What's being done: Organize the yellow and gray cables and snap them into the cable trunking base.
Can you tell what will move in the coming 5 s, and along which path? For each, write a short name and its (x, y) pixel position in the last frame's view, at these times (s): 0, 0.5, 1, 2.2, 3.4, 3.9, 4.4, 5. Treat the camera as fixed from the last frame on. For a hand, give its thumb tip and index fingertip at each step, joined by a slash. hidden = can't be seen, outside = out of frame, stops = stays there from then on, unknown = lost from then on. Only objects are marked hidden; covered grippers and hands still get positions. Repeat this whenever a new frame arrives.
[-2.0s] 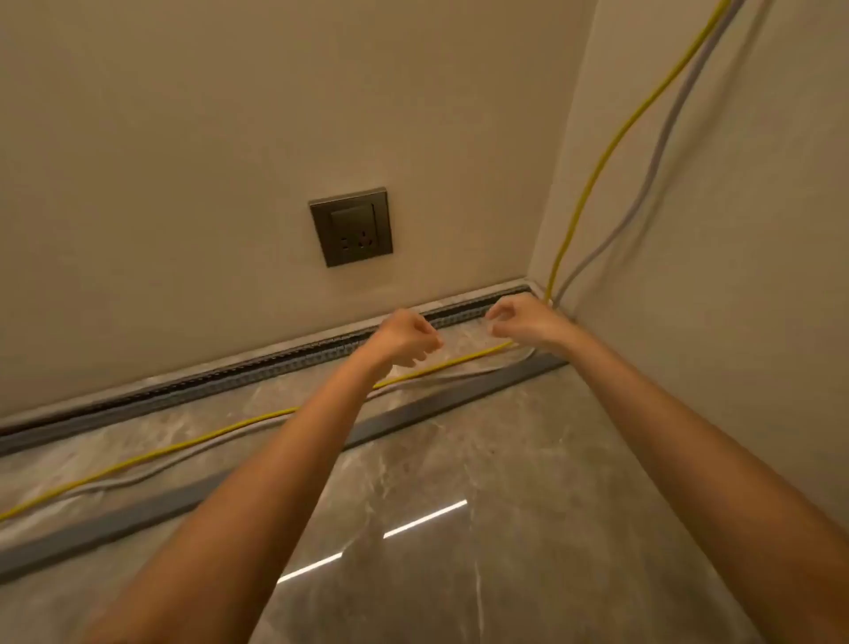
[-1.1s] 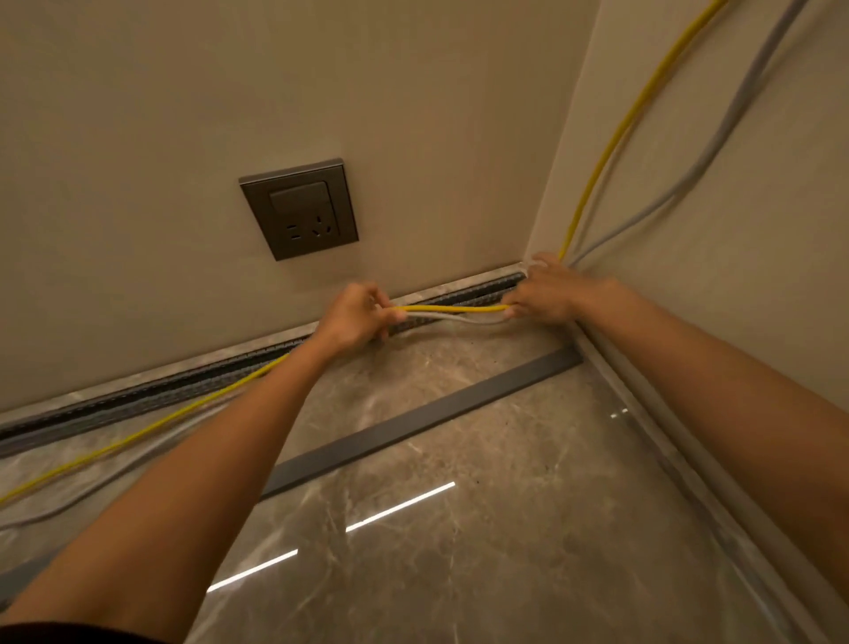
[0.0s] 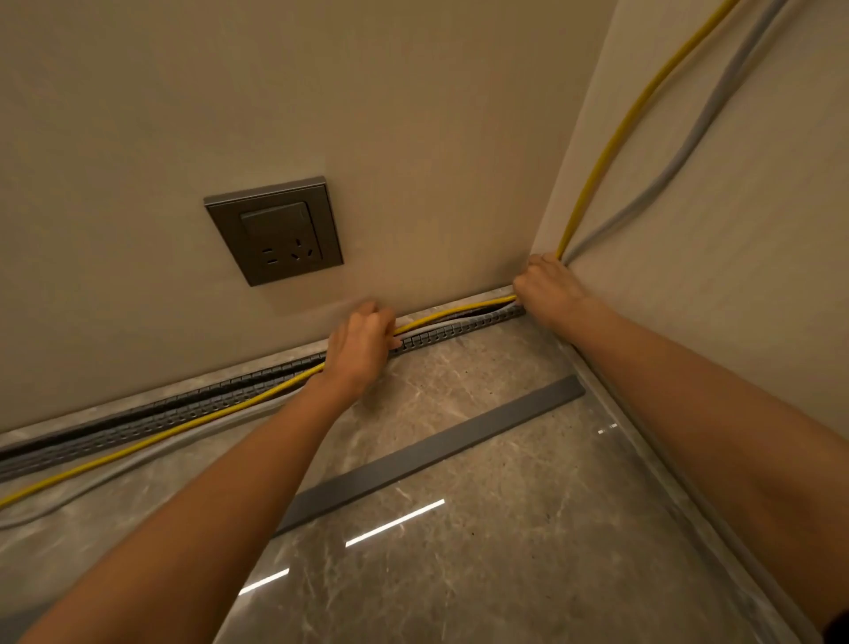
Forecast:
yellow and gray cables: (418, 324) (420, 331) (420, 328) (423, 334) (325, 366) (305, 364) (316, 361) (327, 366)
left hand: (393, 336)/(387, 340) (392, 332)/(388, 338) (392, 333)/(368, 315) (382, 392)/(390, 373) (286, 387)/(289, 373) (235, 389)/(244, 373) (282, 367)/(272, 366) (279, 415)/(280, 408)
right hand: (529, 287)/(525, 285) (531, 289)/(522, 291) (517, 272)/(510, 262) (527, 293)/(517, 287) (361, 356)/(353, 349) (366, 348)/(358, 346) (369, 378)/(363, 374) (371, 377)/(355, 353)

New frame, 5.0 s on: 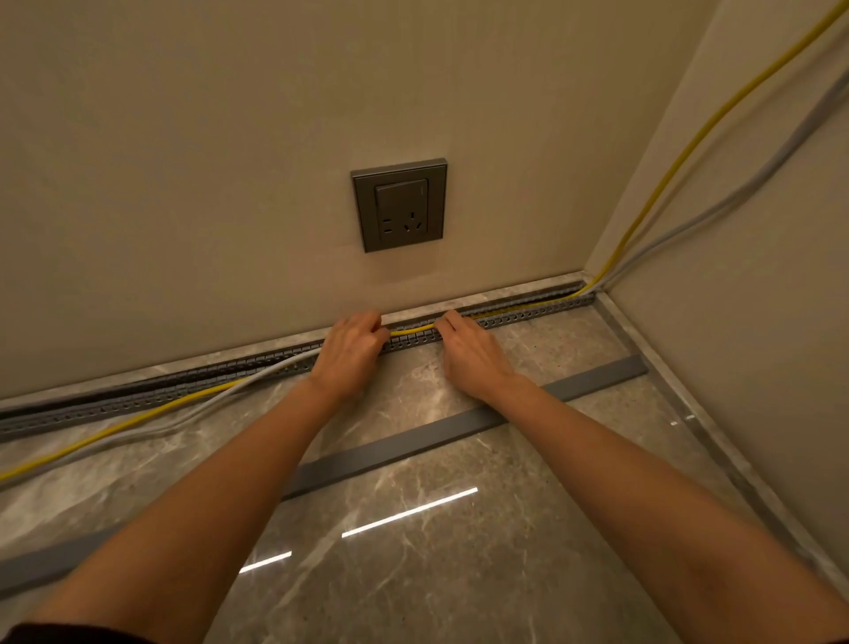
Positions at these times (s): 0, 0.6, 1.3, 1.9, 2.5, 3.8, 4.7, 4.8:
yellow and gray cables: (414, 331) (415, 333) (410, 335) (299, 359) (287, 355) (282, 362) (283, 369) (283, 369)
left hand: (370, 371)/(372, 365) (371, 353)/(374, 347) (366, 353)/(381, 332) (260, 382)/(233, 373) (246, 362)/(211, 381) (248, 360)/(252, 356) (240, 373)/(252, 362) (240, 369)/(254, 355)
right hand: (452, 344)/(437, 322) (450, 351)/(435, 319) (444, 352)/(439, 335) (338, 357)/(324, 337) (342, 398)/(342, 369) (309, 387)/(304, 358) stops

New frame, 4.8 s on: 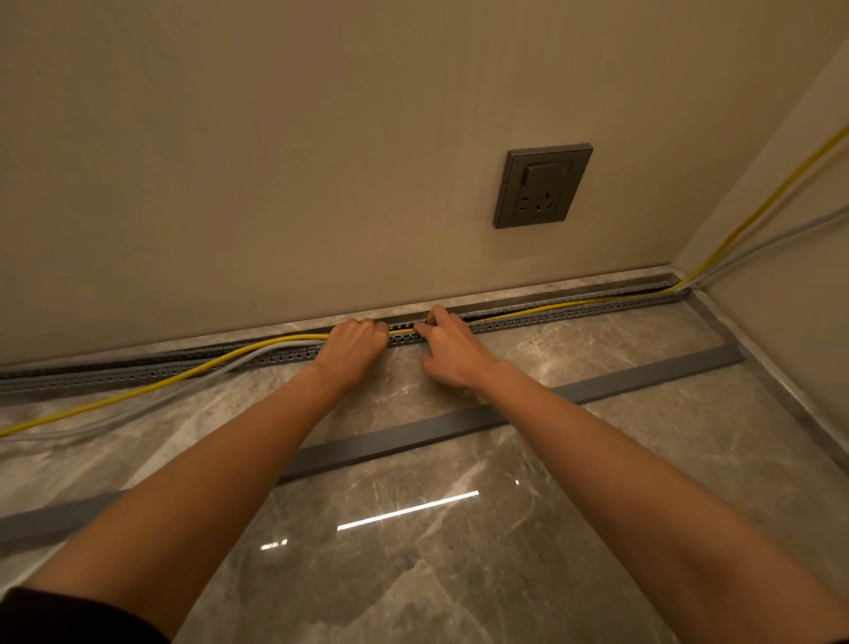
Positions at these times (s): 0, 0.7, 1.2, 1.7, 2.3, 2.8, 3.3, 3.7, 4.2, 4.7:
yellow and gray cables: (403, 333) (451, 325) (393, 332) (318, 336) (314, 335) (311, 340) (275, 342) (218, 357) stops
left hand: (369, 330)/(376, 319) (380, 331)/(381, 326) (323, 352)/(336, 337) (289, 338)/(275, 335) (290, 335)/(254, 342) (286, 336)/(286, 337) (217, 361)/(198, 347) (161, 377)/(174, 350) (160, 356)/(150, 350) (170, 354)/(154, 362)
right hand: (426, 352)/(422, 330) (517, 333)/(520, 323) (437, 348)/(438, 335) (340, 368)/(340, 334) (339, 352)/(344, 342) (328, 359)/(332, 342) (304, 361)/(323, 343) (234, 374)/(252, 355) (234, 376)/(253, 351) (239, 381)/(259, 362)

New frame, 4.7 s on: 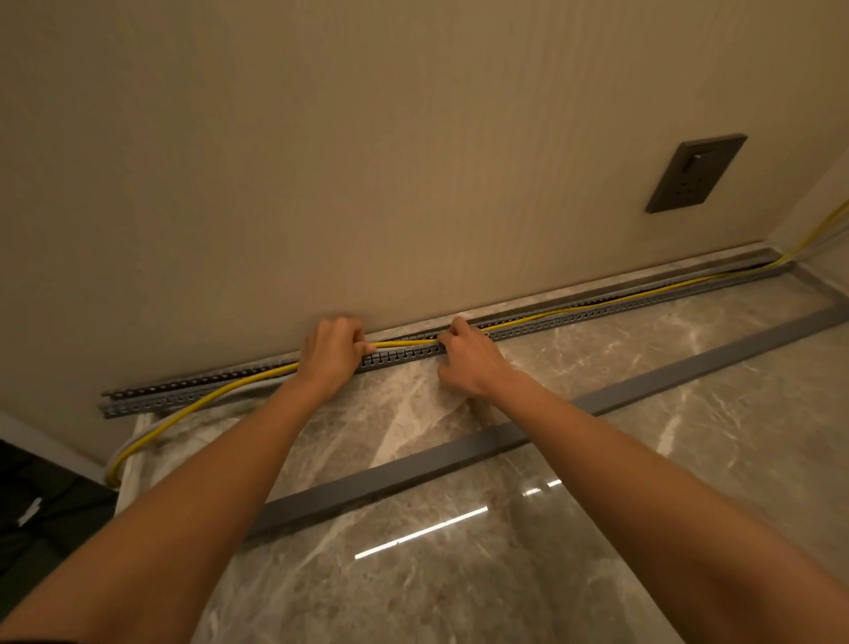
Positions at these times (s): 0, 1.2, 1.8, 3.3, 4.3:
yellow and gray cables: (414, 344) (462, 335) (420, 344) (440, 342) (376, 345)
left hand: (373, 346)/(360, 354) (367, 361)/(373, 347) (267, 375)/(234, 385) (241, 357)/(251, 347) (155, 425)/(147, 443)
right hand: (444, 364)/(447, 349) (437, 374)/(426, 344) (331, 385)/(315, 355) (318, 407)/(319, 369) (204, 399)/(190, 377)

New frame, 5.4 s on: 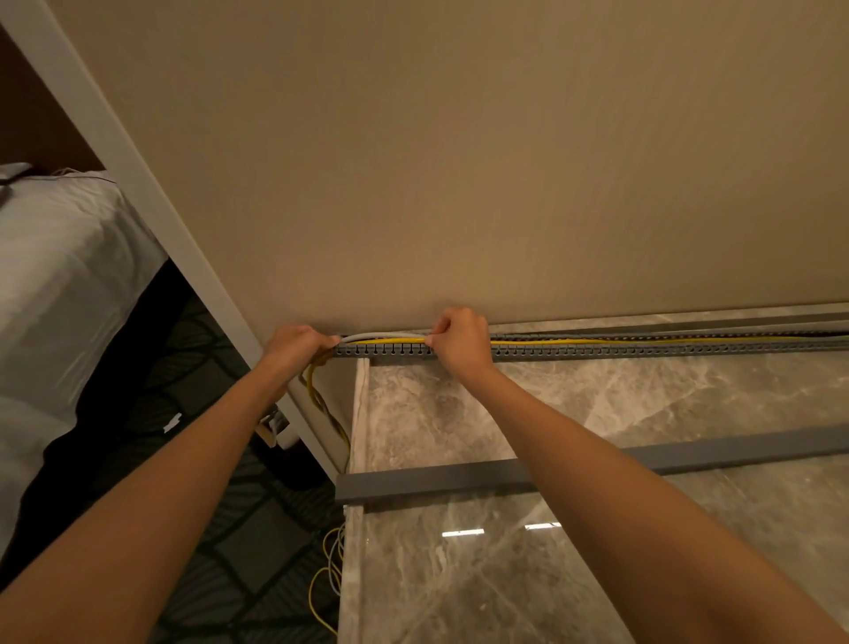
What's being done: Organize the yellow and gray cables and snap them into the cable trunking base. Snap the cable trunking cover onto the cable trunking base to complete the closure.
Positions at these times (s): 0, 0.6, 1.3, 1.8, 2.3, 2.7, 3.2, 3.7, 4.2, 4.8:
yellow and gray cables: (511, 343) (520, 344) (572, 345) (589, 328) stops
gray trunking cover strip: (696, 453) (696, 453) (696, 453) (696, 453) (610, 420) (622, 417) (630, 403) (661, 363) (675, 360) (671, 347)
left hand: (340, 335)/(337, 348) (343, 383)/(360, 366) (431, 344)/(434, 340) (556, 357)/(547, 344) outside/(827, 418) outside outside outside outside outside
right hand: (436, 334)/(434, 338) (425, 336)/(429, 331) (515, 352)/(508, 350) (662, 407)/(636, 374) outside outside outside outside outside outside

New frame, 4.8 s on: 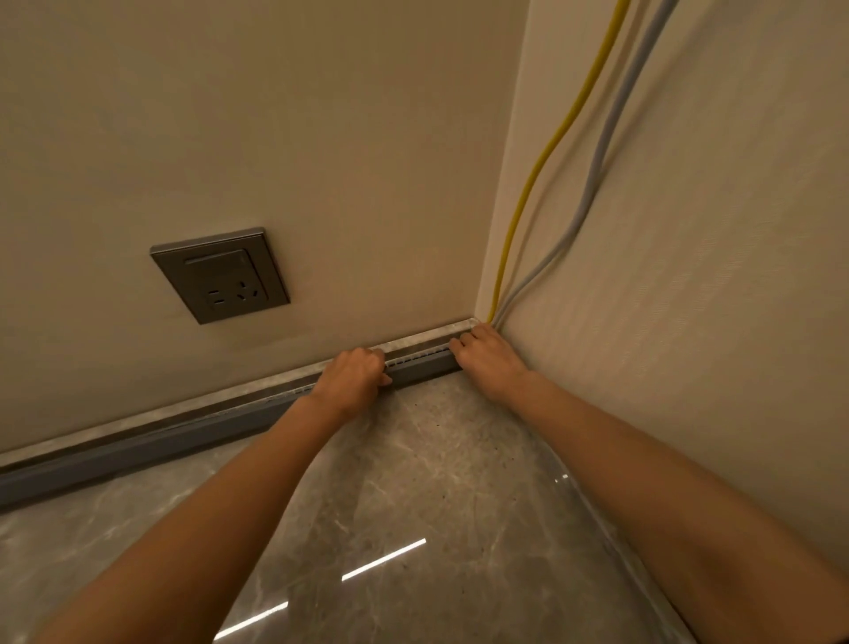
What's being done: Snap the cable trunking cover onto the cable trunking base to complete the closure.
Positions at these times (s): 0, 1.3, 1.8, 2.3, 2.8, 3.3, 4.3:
gray trunking cover strip: (219, 428) (246, 418) (247, 414) (243, 421) (242, 424) (247, 430) (210, 431)
slotted gray trunking base: (219, 414) (219, 414) (219, 414) (224, 420) (228, 422) (222, 431) (199, 431)
left hand: (387, 370)/(375, 361) (398, 370)/(407, 355) (409, 368)/(405, 345) (417, 373)/(403, 350) (429, 373)/(411, 363) (425, 375)/(415, 363) (400, 378)/(390, 375)
right hand: (470, 354)/(456, 336) (471, 345)/(456, 328) (470, 342)/(455, 331) (463, 359)/(462, 343) (465, 366)/(465, 351) (467, 369)/(465, 351) (464, 363)/(458, 343)

